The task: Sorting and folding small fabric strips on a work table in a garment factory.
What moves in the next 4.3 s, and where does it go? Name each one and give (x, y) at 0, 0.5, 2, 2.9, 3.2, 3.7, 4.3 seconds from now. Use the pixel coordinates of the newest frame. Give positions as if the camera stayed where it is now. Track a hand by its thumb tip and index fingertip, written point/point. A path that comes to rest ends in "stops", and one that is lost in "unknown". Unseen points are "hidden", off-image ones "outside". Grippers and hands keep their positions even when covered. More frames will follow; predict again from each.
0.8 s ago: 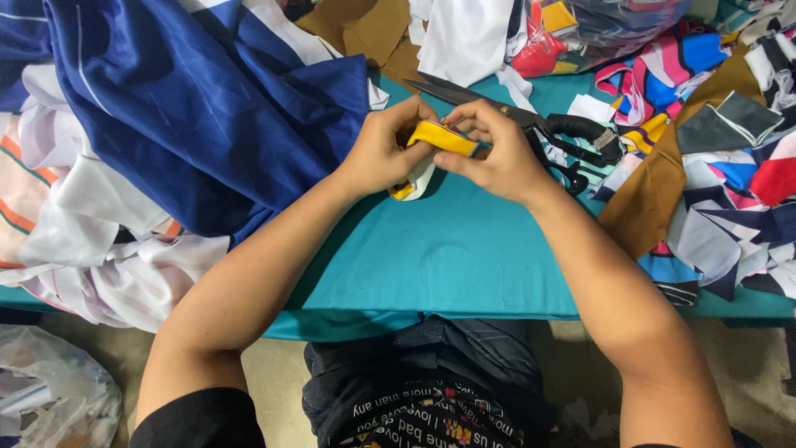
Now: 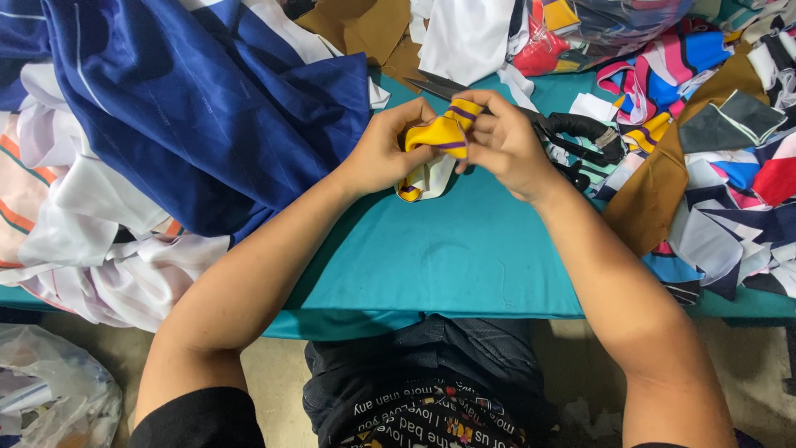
yellow fabric strip with purple stripe: (435, 142) (436, 135) (432, 171) (431, 147) (439, 165) (455, 156) (454, 163)
left hand: (441, 149)/(439, 136) (437, 145)/(443, 132) (449, 138)/(451, 144) (425, 121)/(431, 122) (437, 145)/(432, 149) (430, 147)/(441, 137) (433, 119)/(443, 118)
right hand: (454, 145)/(454, 101) (466, 125)/(458, 116) (470, 121)/(468, 112) (484, 158)/(460, 113) (481, 110)/(478, 106) (504, 87)/(504, 99) (495, 95)/(491, 100)

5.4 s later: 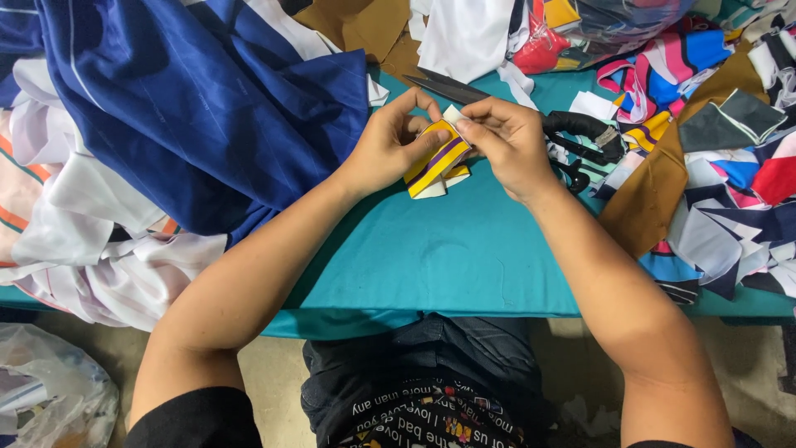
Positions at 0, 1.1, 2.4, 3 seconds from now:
yellow fabric strip with purple stripe: (437, 162) (474, 118) (493, 110) (424, 74)
left hand: (448, 139)/(443, 122) (432, 144)/(439, 143) (375, 158)/(380, 136) (261, 40)/(260, 3)
right hand: (459, 121)/(458, 117) (546, 62)/(550, 59) (621, 45)/(619, 43) (597, 82)/(596, 75)

